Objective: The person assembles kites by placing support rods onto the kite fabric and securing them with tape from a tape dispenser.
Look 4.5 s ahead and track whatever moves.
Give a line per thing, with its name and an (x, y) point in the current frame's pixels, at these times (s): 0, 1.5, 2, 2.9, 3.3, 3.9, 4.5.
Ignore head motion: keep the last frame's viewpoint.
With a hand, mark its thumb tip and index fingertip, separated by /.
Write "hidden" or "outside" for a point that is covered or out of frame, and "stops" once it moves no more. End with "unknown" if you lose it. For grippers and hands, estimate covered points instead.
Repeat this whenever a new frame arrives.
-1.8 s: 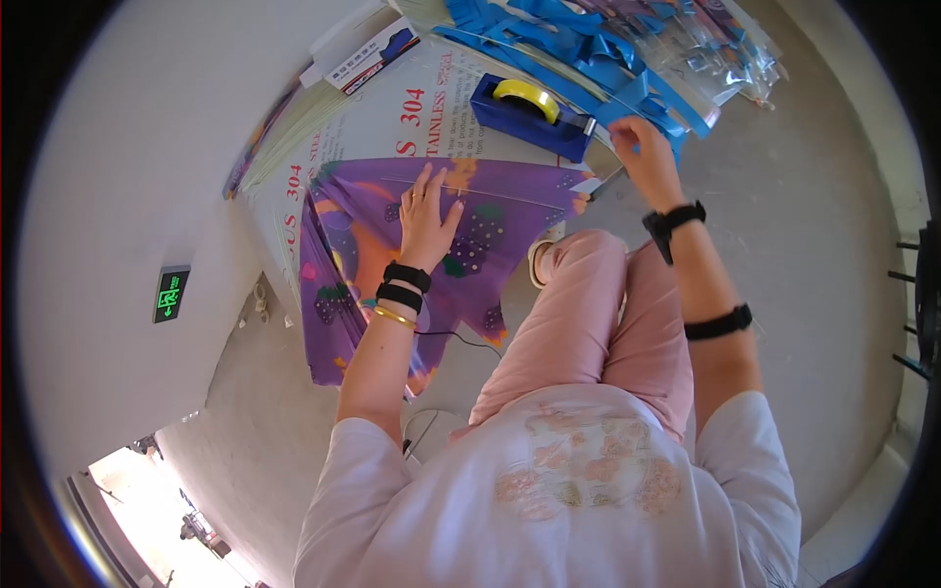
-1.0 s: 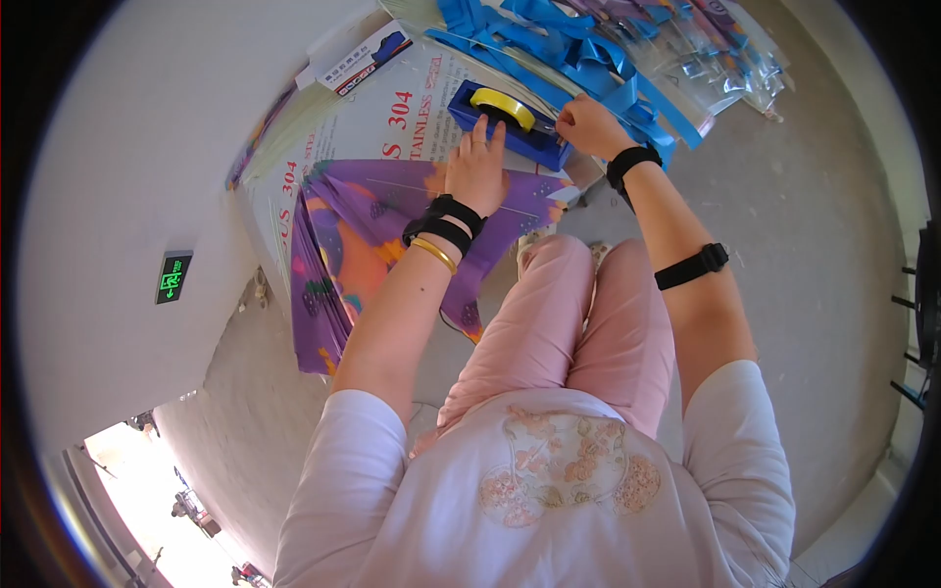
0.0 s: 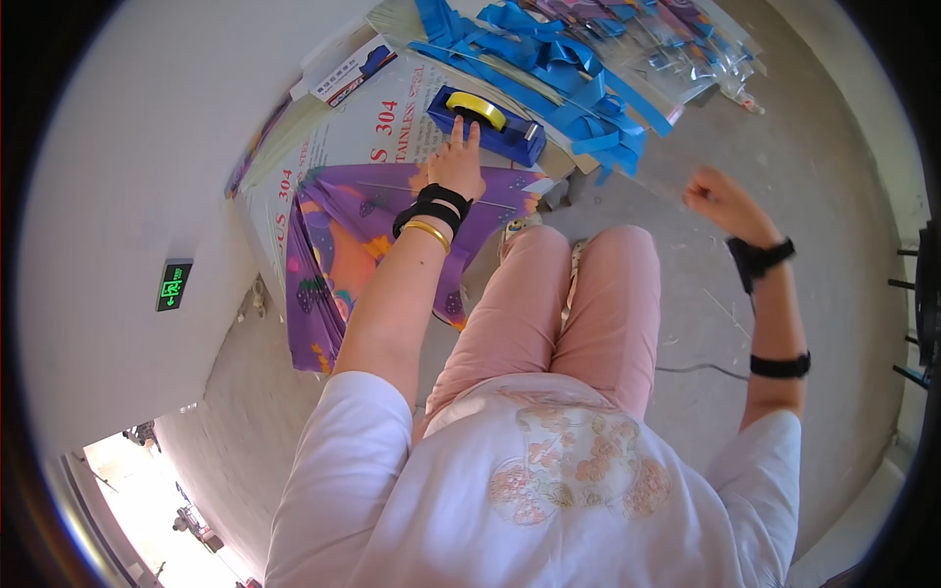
long clear tape strip: (595, 159) (638, 192) (611, 248) (426, 187) (437, 191) (444, 195) (444, 196)
left hand: (470, 177)/(473, 123) (545, 140)/(543, 142) (479, 213)/(472, 208) (330, 183)/(332, 181) (348, 182)/(348, 183) (358, 185)/(355, 185) (360, 186)/(356, 187)
right hand: (690, 202)/(696, 204) (730, 248)/(730, 250) (726, 290)/(726, 290) (517, 208)/(516, 201) (517, 205)/(527, 195) stops

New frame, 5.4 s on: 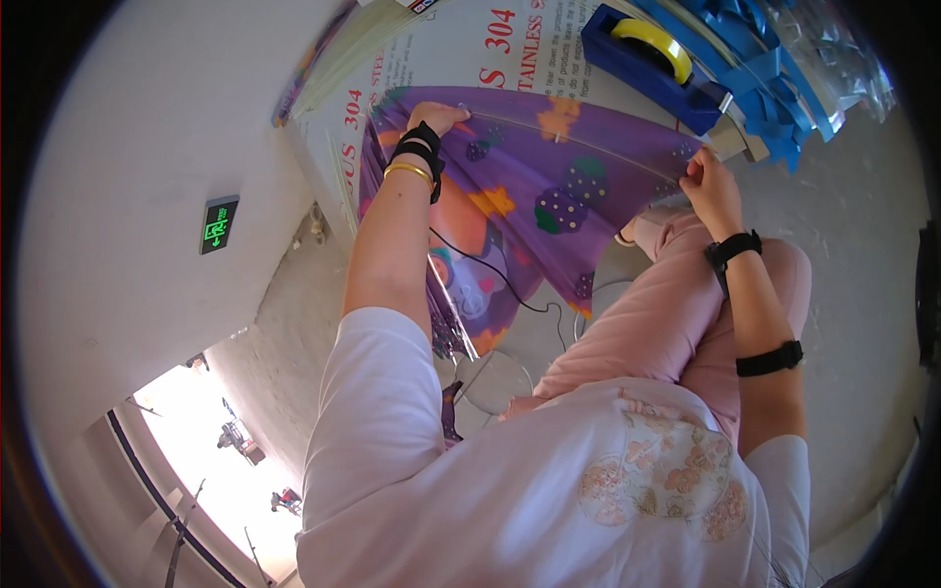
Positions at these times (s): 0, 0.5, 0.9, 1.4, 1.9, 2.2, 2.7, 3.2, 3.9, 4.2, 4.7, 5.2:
short clear tape piece: hidden hidden hidden hidden hidden hidden hidden hidden (733, 106) (741, 117) (730, 114) (699, 150)
left hand: (465, 114)/(452, 115) (462, 111)/(449, 116) (468, 110)/(442, 112) (468, 92)/(454, 102) (682, 235)/(675, 177) (684, 234)/(696, 193) (693, 157)/(692, 96) (685, 158)/(686, 99) (705, 267)/(720, 229) (726, 155)/(741, 104) (712, 175)/(727, 123) (552, 351)/(567, 301)
right hand: (685, 178)/(695, 169) (685, 179)/(696, 168) (687, 178)/(695, 168) (707, 199)/(716, 189) (674, 178)/(687, 165) (750, 137)/(754, 133) (722, 85)/(718, 85) (724, 98)/(734, 104) (749, 110)/(736, 121) (747, 118)/(745, 131) (734, 136)/(738, 138) (716, 144)/(691, 136)

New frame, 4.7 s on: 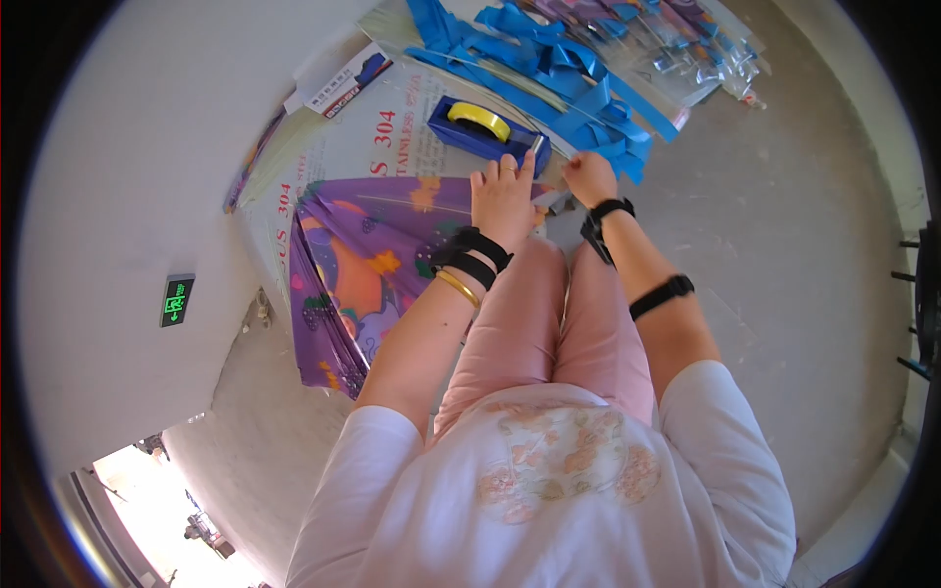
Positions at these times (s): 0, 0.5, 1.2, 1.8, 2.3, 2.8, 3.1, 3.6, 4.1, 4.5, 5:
short clear tape piece: (556, 153) (488, 187) (348, 198) (350, 199) (348, 199) (349, 199) hidden hidden hidden hidden hidden
left hand: (527, 204)/(529, 160) (375, 333)/(386, 302) (347, 225)/(343, 206) (342, 222)/(336, 200) (344, 222)/(341, 195) (343, 220)/(345, 197) (344, 219)/(349, 193) (348, 220)/(346, 195) (396, 251)/(396, 219) (487, 217)/(492, 172) (488, 195)/(497, 151)
right hand: (563, 169)/(570, 171) (501, 177)/(484, 178) (358, 190)/(351, 198) (360, 189)/(354, 199) (358, 190)/(354, 200) (382, 183)/(389, 191) (417, 187)/(415, 194) (481, 193)/(476, 199) (557, 158)/(559, 155) (530, 135)/(533, 132) (543, 140)/(553, 141)

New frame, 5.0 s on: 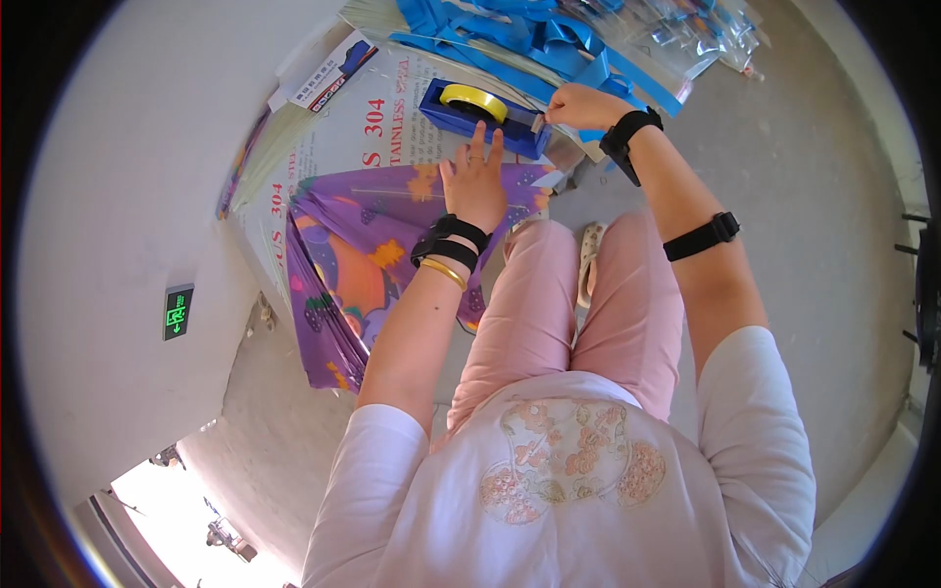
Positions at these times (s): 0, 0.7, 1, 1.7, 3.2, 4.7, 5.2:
short clear tape piece: (538, 119) (552, 133) (557, 90) hidden (466, 218) (404, 201) (393, 198)
short clear tape piece: hidden hidden hidden (538, 123) (504, 207) hidden hidden
left hand: (490, 180)/(496, 133) (494, 185)/(499, 135) (492, 182)/(498, 134) (491, 180)/(497, 134) (395, 281)/(407, 271) (390, 222)/(388, 198) (381, 219)/(383, 193)
right hand: (544, 119)/(554, 119) (551, 135)/(557, 143) (559, 106)/(559, 96) (539, 119)/(547, 92) (494, 229)/(499, 211) (414, 219)/(425, 208) (403, 217)/(412, 206)

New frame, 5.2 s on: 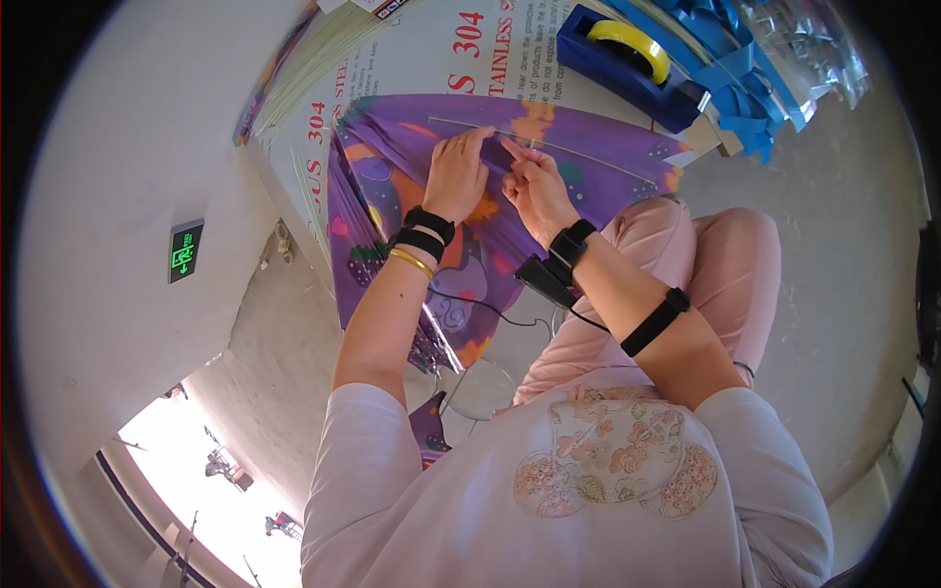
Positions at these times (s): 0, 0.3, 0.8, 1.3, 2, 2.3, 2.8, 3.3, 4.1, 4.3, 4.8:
short clear tape piece: (501, 138) (499, 139) (499, 139) (497, 133) (502, 128) (500, 105) (499, 131) (497, 133) (495, 134) (491, 129) (502, 131)
left hand: (479, 163)/(488, 130) (479, 163)/(492, 130) (480, 164)/(492, 129) (480, 157)/(489, 122) (478, 170)/(491, 132) (473, 171)/(490, 134) (464, 165)/(483, 133) (466, 161)/(484, 127) (484, 127)/(490, 130) (486, 126)/(487, 125) (498, 129)/(493, 130)
right hand: (513, 165)/(526, 154) (508, 165)/(520, 153) (507, 164)/(519, 152) (509, 155)/(522, 146) (515, 140)/(517, 133) (522, 130)/(529, 119) (508, 157)/(518, 145) (503, 162)/(514, 147) (519, 177)/(529, 162) (520, 187)/(533, 172) (621, 216)/(635, 208)

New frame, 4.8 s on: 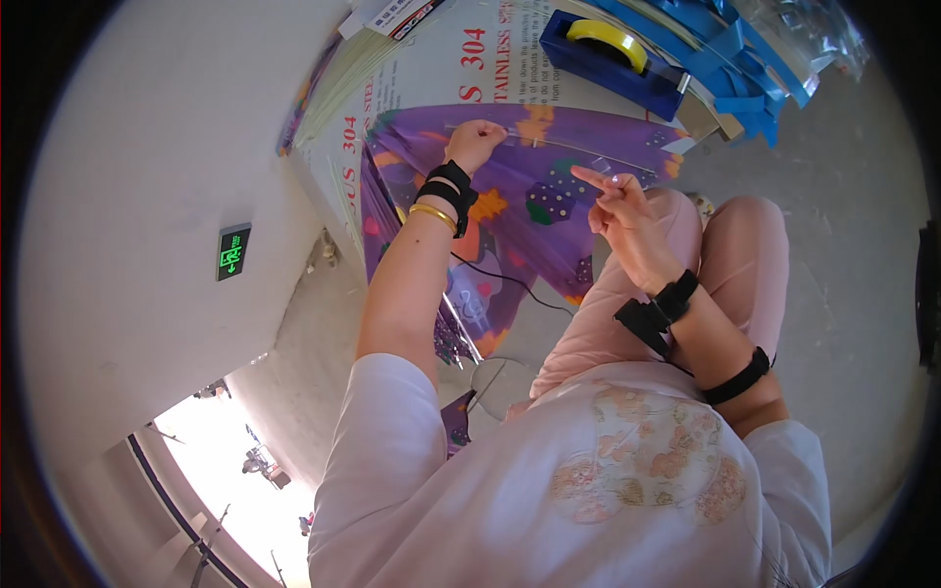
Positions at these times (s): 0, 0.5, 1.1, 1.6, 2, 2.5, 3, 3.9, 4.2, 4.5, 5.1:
short clear tape piece: (615, 179) (632, 177) (635, 181) (636, 189) (592, 173) (551, 149) (551, 145) (553, 142) hidden hidden hidden
left hand: (503, 132)/(501, 134) (500, 130)/(499, 133) (509, 133)/(499, 135) (508, 140)/(482, 134) (495, 132)/(483, 132) (520, 168)/(534, 134) (523, 168)/(541, 133) (529, 170)/(557, 137) (521, 175)/(562, 142) (520, 181)/(550, 147) (519, 273)/(511, 247)
right hand: (603, 197)/(614, 188) (622, 193)/(633, 185) (626, 196)/(633, 190) (628, 199)/(635, 197) (602, 191)/(597, 173) (553, 177)/(550, 153) (552, 172)/(549, 150) (553, 199)/(537, 192) (637, 167)/(621, 165) (645, 161)/(647, 147) (649, 155)/(656, 139)

